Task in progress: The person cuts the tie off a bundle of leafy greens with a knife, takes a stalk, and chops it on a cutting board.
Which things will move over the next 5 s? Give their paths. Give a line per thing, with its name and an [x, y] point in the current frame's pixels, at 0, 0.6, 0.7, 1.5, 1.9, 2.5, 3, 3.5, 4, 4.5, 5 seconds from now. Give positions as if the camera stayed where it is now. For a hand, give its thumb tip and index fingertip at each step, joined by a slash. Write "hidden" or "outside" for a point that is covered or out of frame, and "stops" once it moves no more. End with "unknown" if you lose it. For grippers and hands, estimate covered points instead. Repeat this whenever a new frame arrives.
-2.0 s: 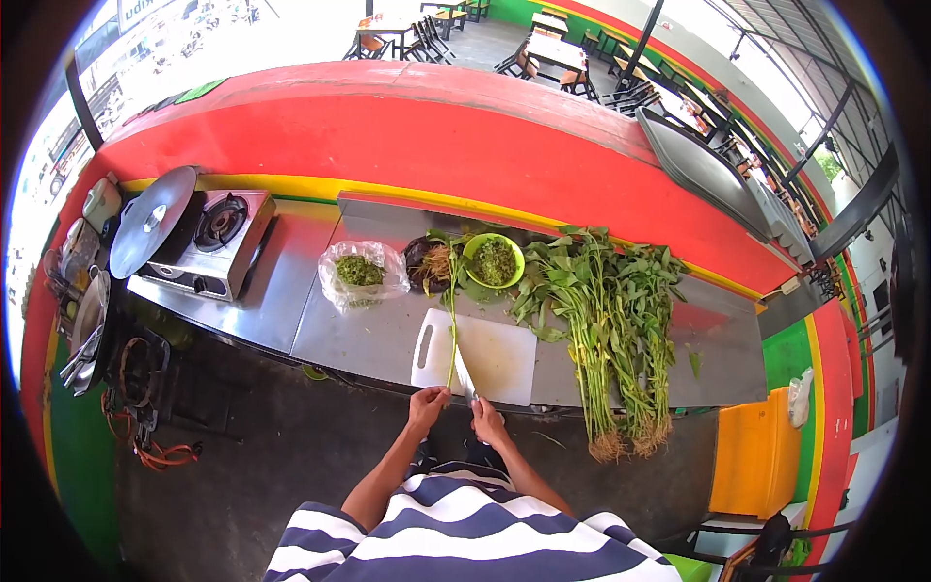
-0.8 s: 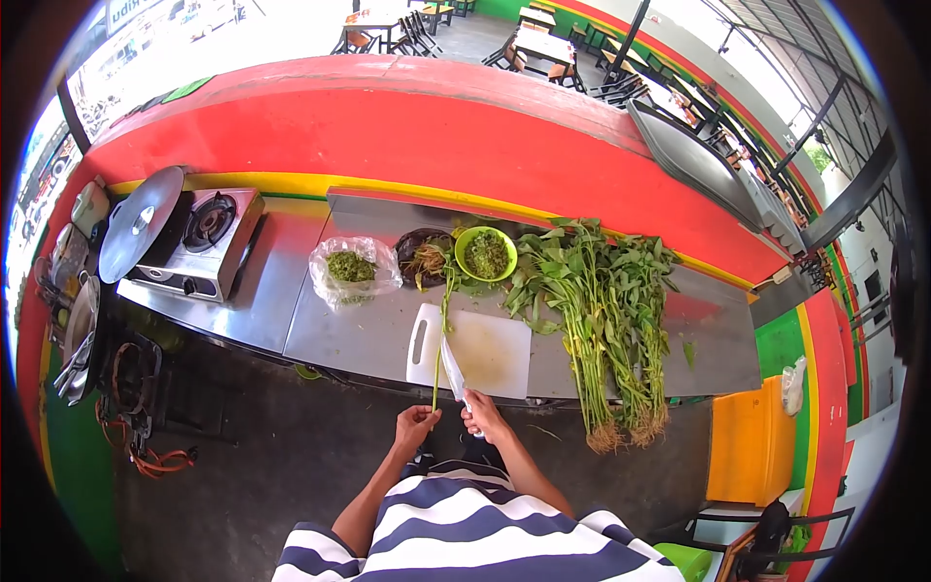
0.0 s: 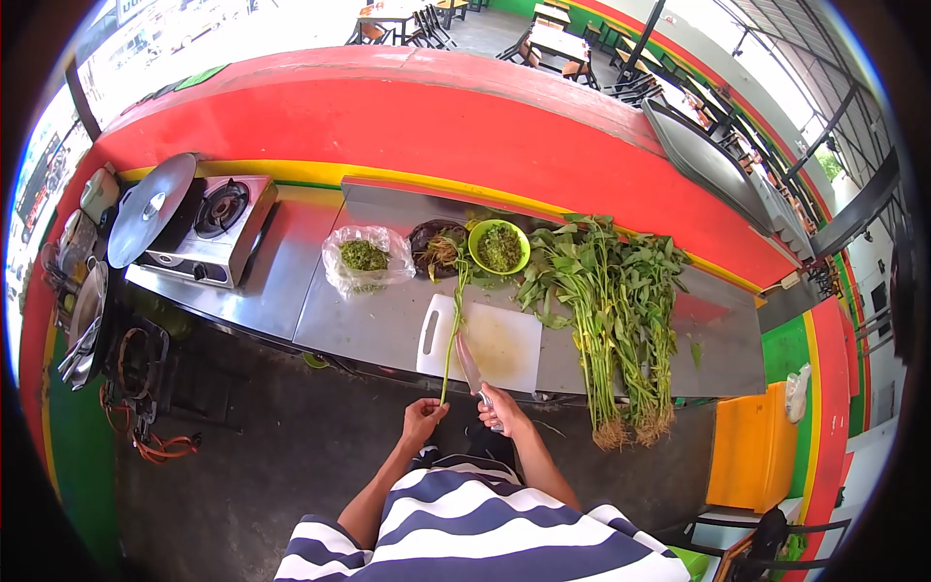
large kitchen knife: [474, 378] [465, 369] [465, 369] [467, 370] [470, 370] [470, 372] [470, 370] [473, 374] [474, 364] [466, 358] [465, 356]
single water spinach stalk: [454, 330] [453, 327] [452, 326] [449, 329] [428, 324] [433, 284] [448, 207] [446, 322] [445, 328] [445, 338] [446, 340]
left hand: [448, 405]/[442, 405] [445, 402]/[442, 403] [443, 401]/[441, 402] [428, 407]/[430, 406] [404, 398]/[412, 394] [416, 328]/[429, 319] [428, 303]/[433, 293] [441, 395]/[442, 390] [438, 405]/[439, 400] stops

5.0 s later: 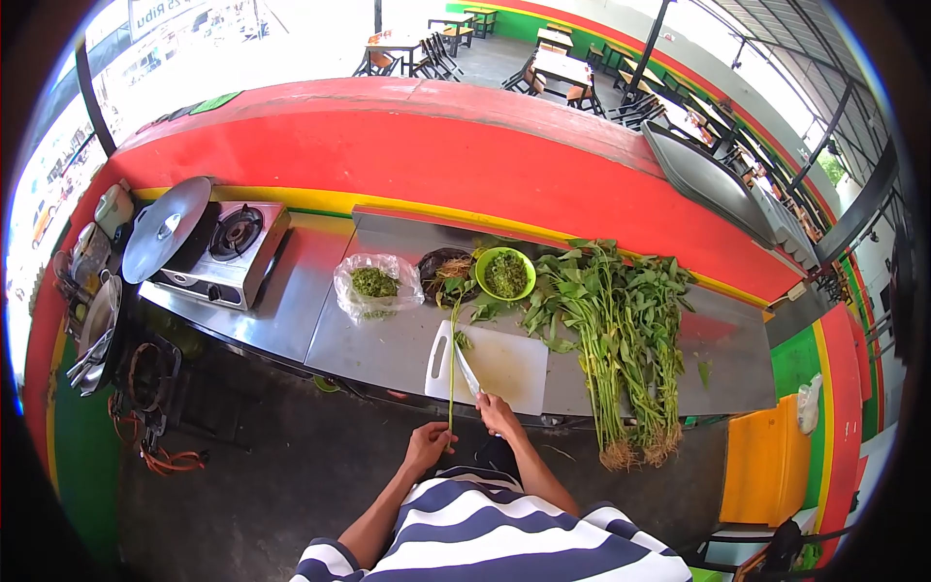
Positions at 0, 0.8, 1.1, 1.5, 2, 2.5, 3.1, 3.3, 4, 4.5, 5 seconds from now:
single water spinach stalk: [452, 364] [451, 361] [451, 367] [443, 368] [447, 383] [450, 386] [449, 389] [443, 390] [445, 406] [444, 408] [441, 417]
left hand: [450, 431]/[449, 426] [454, 382]/[453, 383] [452, 388]/[454, 388] [437, 398]/[441, 401] [448, 410]/[442, 415] [451, 412]/[445, 417] [446, 409]/[443, 417] [438, 410]/[441, 419] [443, 423]/[446, 433] [440, 422]/[446, 433] [433, 431]/[440, 443]
right hand: [479, 393]/[480, 409] [475, 392]/[479, 404] [475, 392]/[479, 406] [491, 408]/[492, 420] [477, 393]/[481, 409] [478, 400]/[474, 417] [477, 406]/[479, 418] [480, 404]/[480, 418] [479, 402]/[480, 419] [479, 403]/[483, 417] [485, 409]/[490, 417]

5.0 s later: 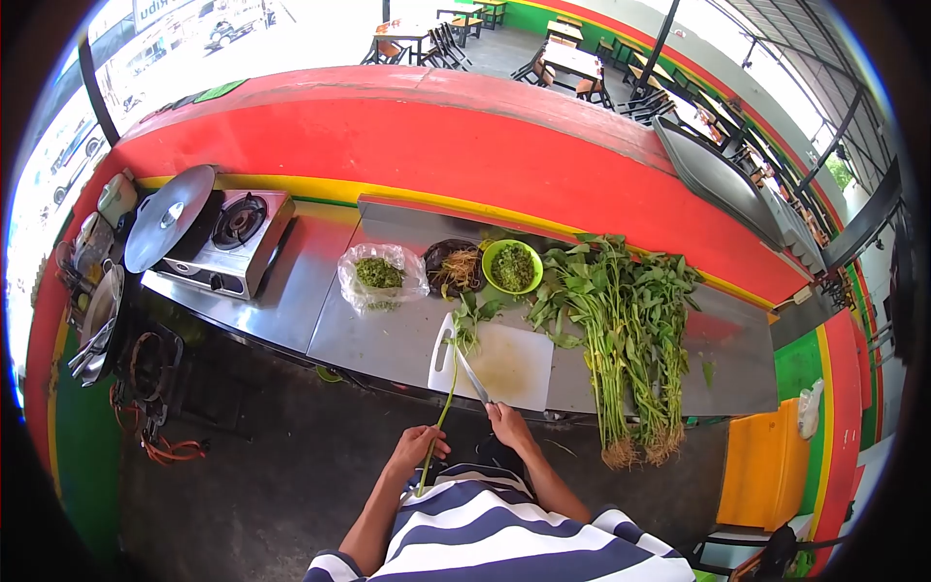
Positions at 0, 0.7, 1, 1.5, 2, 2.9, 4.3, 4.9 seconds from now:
large kitchen knife: [477, 384] [474, 384] [477, 388] [483, 374] [480, 378] [606, 362] [685, 396] [691, 412]
single water spinach stalk: [444, 412] [443, 419] [439, 420] [427, 402] [437, 392] [540, 404] [676, 429] [685, 438]
left hand: [436, 426]/[443, 438] [439, 434]/[445, 446] [433, 433]/[440, 445] [421, 416]/[429, 426] [431, 405]/[444, 413] [559, 407]/[548, 407] [677, 421]/[680, 411] [687, 435]/[689, 424]
right hand: [488, 405]/[494, 412] [486, 404]/[494, 408] [489, 410]/[496, 415] [485, 391]/[491, 399] [481, 397]/[485, 402] [597, 419]/[597, 416] [697, 440]/[683, 425] [706, 453]/[692, 438]

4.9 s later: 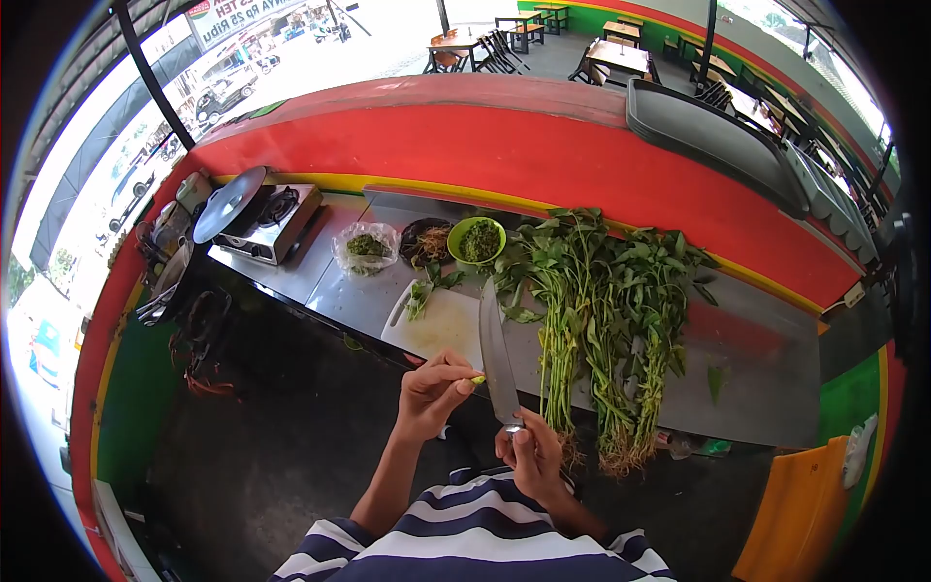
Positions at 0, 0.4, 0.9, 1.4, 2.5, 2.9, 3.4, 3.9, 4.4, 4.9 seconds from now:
large kitchen knife: [498, 364] [487, 361] [471, 367] [462, 366] [446, 359] [447, 362] [459, 359] [461, 335] [479, 330] [468, 347]
single water spinach stalk: [465, 388] [460, 391] [448, 397] [441, 395] [433, 390] [436, 380] [442, 377] [445, 375] [460, 369] [454, 367]
left hand: [470, 386]/[479, 374] [467, 388]/[473, 374] [458, 398]/[456, 383] [449, 391]/[453, 379] [442, 387]/[446, 382] [442, 374]/[444, 374] [450, 370]/[455, 369] [458, 363]/[461, 366] [472, 364]/[478, 359] [468, 357]/[474, 360]
right hand: [519, 433]/[507, 405] [511, 434]/[498, 404] [499, 437]/[487, 411] [493, 431]/[480, 409] [478, 418]/[469, 398] [483, 417]/[473, 399] [496, 412]/[485, 397] [496, 391]/[484, 379] [511, 388]/[500, 376] [505, 400]/[494, 388]

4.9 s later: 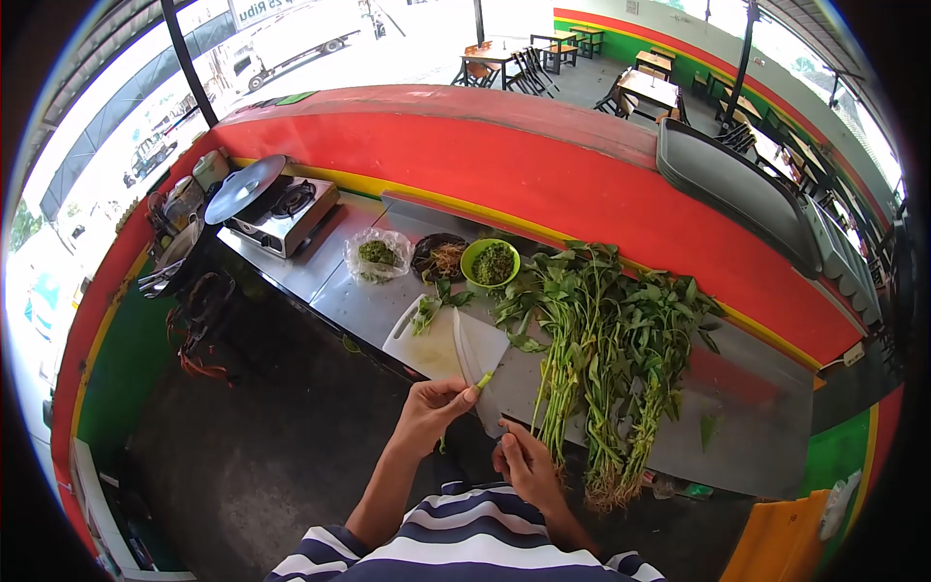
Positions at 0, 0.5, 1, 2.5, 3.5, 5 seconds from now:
single water spinach stalk: [461, 402] [465, 403] [464, 405] [458, 426] [472, 428] [469, 420]
left hand: [476, 394]/[482, 397] [470, 399]/[476, 398] [469, 402]/[474, 401] [470, 423]/[472, 418] [475, 430]/[482, 425] [469, 420]/[473, 417]

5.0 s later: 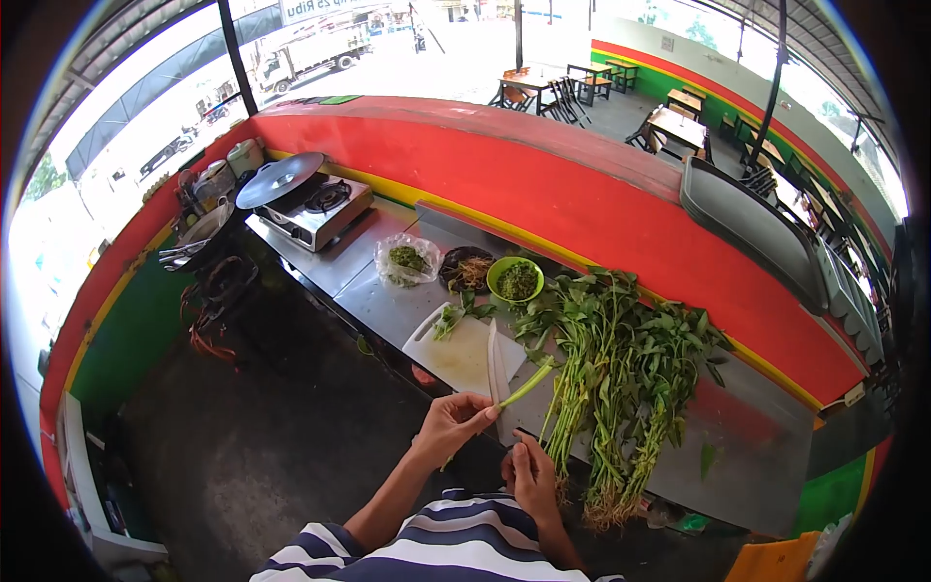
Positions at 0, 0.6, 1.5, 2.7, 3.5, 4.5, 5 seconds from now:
single water spinach stalk: [493, 410] [491, 413] [490, 412] [498, 410] [515, 396] [508, 380] [503, 375]
left hand: [494, 410]/[496, 409] [489, 414]/[495, 412] [482, 421]/[489, 417] [489, 414]/[492, 420] [495, 408]/[499, 404] [490, 399]/[495, 398] [485, 390]/[491, 394]
right hand: [516, 447]/[505, 436] [512, 448]/[501, 437] [511, 446]/[496, 436] [513, 442]/[499, 433] [524, 434]/[509, 425] [524, 427]/[506, 420] [515, 431]/[498, 423]

